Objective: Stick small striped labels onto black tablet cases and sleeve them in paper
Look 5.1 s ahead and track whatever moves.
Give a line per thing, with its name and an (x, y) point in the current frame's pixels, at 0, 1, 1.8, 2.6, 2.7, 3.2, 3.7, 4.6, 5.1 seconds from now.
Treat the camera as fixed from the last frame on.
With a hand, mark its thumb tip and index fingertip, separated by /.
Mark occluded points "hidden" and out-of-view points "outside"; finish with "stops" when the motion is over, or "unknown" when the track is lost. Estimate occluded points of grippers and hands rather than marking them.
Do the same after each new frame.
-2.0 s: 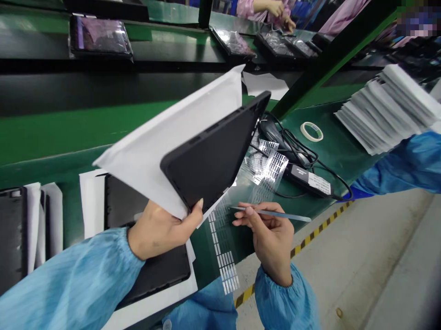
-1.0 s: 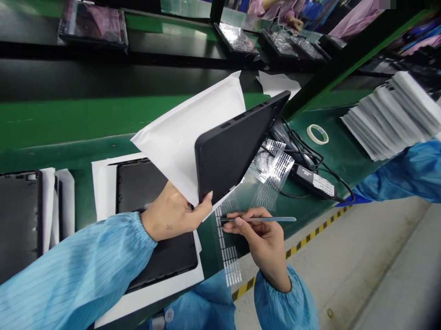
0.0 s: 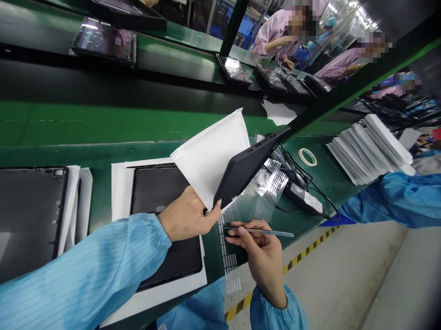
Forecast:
metal tweezers: (259, 231) (259, 228) (257, 230) (258, 224) (257, 224) (258, 222) (258, 224) (258, 231) (244, 205)
black tablet case with white paper sleeve: (241, 168) (246, 167) (246, 174) (245, 172) (243, 172) (246, 172) (245, 171) (230, 169) (167, 241)
left hand: (222, 202)/(218, 209) (221, 203)/(219, 213) (220, 204)/(219, 215) (223, 204)/(221, 212) (222, 204)/(220, 211) (220, 205)/(221, 208) (221, 208)/(222, 207) (218, 200)/(211, 210) (147, 243)/(156, 222)
right hand: (241, 229)/(246, 228) (240, 227)/(245, 227) (238, 226)/(243, 226) (240, 217)/(243, 219) (239, 216)/(243, 218) (239, 216)/(243, 218) (238, 217)/(242, 219) (241, 225)/(243, 227) (231, 202)/(237, 200)

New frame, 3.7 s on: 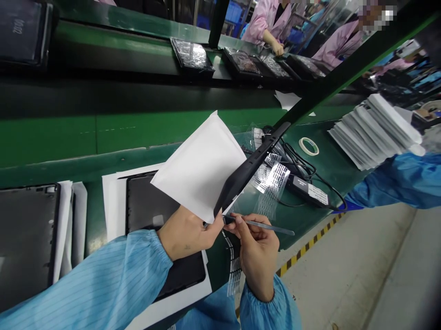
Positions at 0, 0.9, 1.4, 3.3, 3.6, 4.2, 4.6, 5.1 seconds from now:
metal tweezers: (260, 225) (260, 234) (245, 206) (273, 232) (275, 234) (274, 238) stops
black tablet case with white paper sleeve: (243, 171) (224, 168) (171, 238) (174, 255) stops
black tablet case with white paper sleeve: (26, 240) (26, 240) (26, 240) (215, 156) (220, 173) (216, 179) (198, 175) (204, 174)
left hand: (219, 214)/(221, 211) (216, 206)/(208, 217) (143, 260)/(152, 234) (236, 189)/(232, 185) (224, 206)/(226, 203) (211, 206)/(227, 205) (211, 207)/(223, 202) (215, 202)/(225, 204)
right hand: (239, 219)/(243, 220) (242, 229)/(245, 229) (230, 205)/(237, 201) (255, 229)/(252, 228) (256, 232)/(255, 231) (255, 236)/(253, 236) (256, 236)/(251, 236) (253, 235)/(249, 236)

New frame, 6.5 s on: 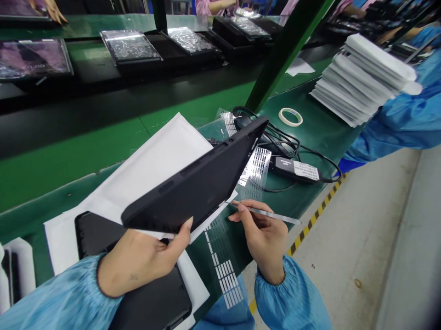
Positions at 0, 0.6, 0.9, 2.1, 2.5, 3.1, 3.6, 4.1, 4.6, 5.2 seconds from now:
metal tweezers: (263, 213) (257, 237) (246, 240) (243, 233) (242, 234) (248, 246) (246, 244) (247, 246) (253, 242) (241, 238)
black tablet case with white paper sleeve: (200, 183) (212, 182) (215, 183) (220, 181) (221, 182) (224, 182) (228, 182) (227, 182) (218, 180) (221, 182)
left hand: (163, 229)/(190, 224) (176, 228)/(193, 222) (182, 228)/(192, 222) (181, 233)/(187, 229) (180, 234)/(187, 228) (181, 227)/(193, 228) (187, 223)/(196, 227) (188, 224)/(197, 223) (184, 223)/(193, 224) (181, 225)/(192, 228)
right hand: (241, 206)/(238, 207) (233, 231)/(234, 229) (224, 240)/(227, 243) (221, 235)/(229, 238) (221, 236)/(230, 238) (226, 246)/(233, 247) (226, 245)/(232, 247) (229, 246)/(236, 247) (238, 237)/(248, 237) (216, 229)/(224, 233)

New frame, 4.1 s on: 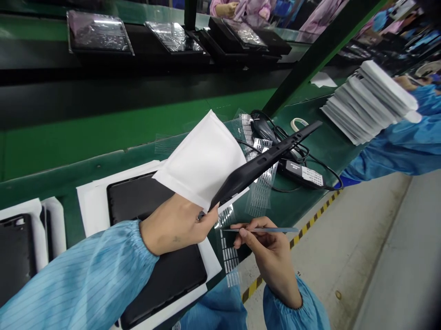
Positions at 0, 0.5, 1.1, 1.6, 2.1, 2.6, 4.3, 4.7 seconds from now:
metal tweezers: (260, 230) (268, 227) (256, 222) (256, 222) (257, 227) (240, 215) (287, 210) (274, 215)
black tablet case with white paper sleeve: (254, 169) (246, 166) (253, 168) (254, 167) (256, 168) (188, 153) (125, 260) (125, 260)
left hand: (218, 200)/(222, 203) (216, 198)/(218, 203) (211, 201)/(216, 206) (210, 200)/(215, 207) (209, 202)/(217, 206) (177, 162)/(175, 162) unknown
right hand: (243, 229)/(249, 230) (254, 220)/(261, 223) (234, 212)/(239, 217) (231, 211)/(238, 217) (232, 216)/(237, 220) (220, 213)/(219, 212) (272, 204)/(268, 201) (256, 213)/(252, 210)

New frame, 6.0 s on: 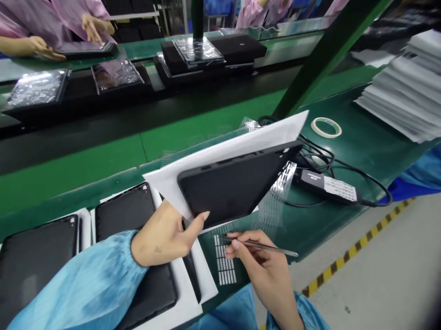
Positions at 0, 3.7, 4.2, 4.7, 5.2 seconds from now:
metal tweezers: (260, 246) (276, 246) (257, 253) (257, 249) (254, 241)
black tablet case with white paper sleeve: (236, 185) hidden (238, 185) (248, 177) (254, 174)
right hand: (235, 241)/(235, 245) (251, 234)/(255, 237) (233, 247)/(236, 248) (235, 244)/(239, 247) (232, 239)/(234, 241)

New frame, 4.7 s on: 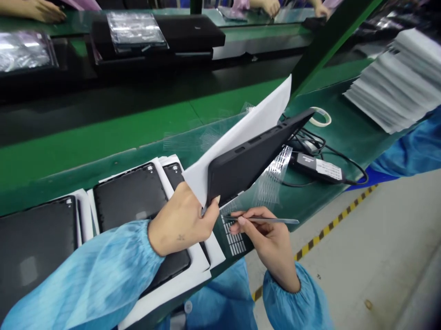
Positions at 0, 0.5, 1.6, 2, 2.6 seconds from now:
metal tweezers: (262, 220) (258, 214) (259, 220) (257, 220) (280, 231)
black tablet case with white paper sleeve: (249, 160) (253, 159) hidden hidden (180, 157)
right hand: (241, 217)/(245, 220) (238, 214)/(240, 217) (237, 211)/(245, 216) (234, 213)/(241, 217) (256, 217)/(266, 220)

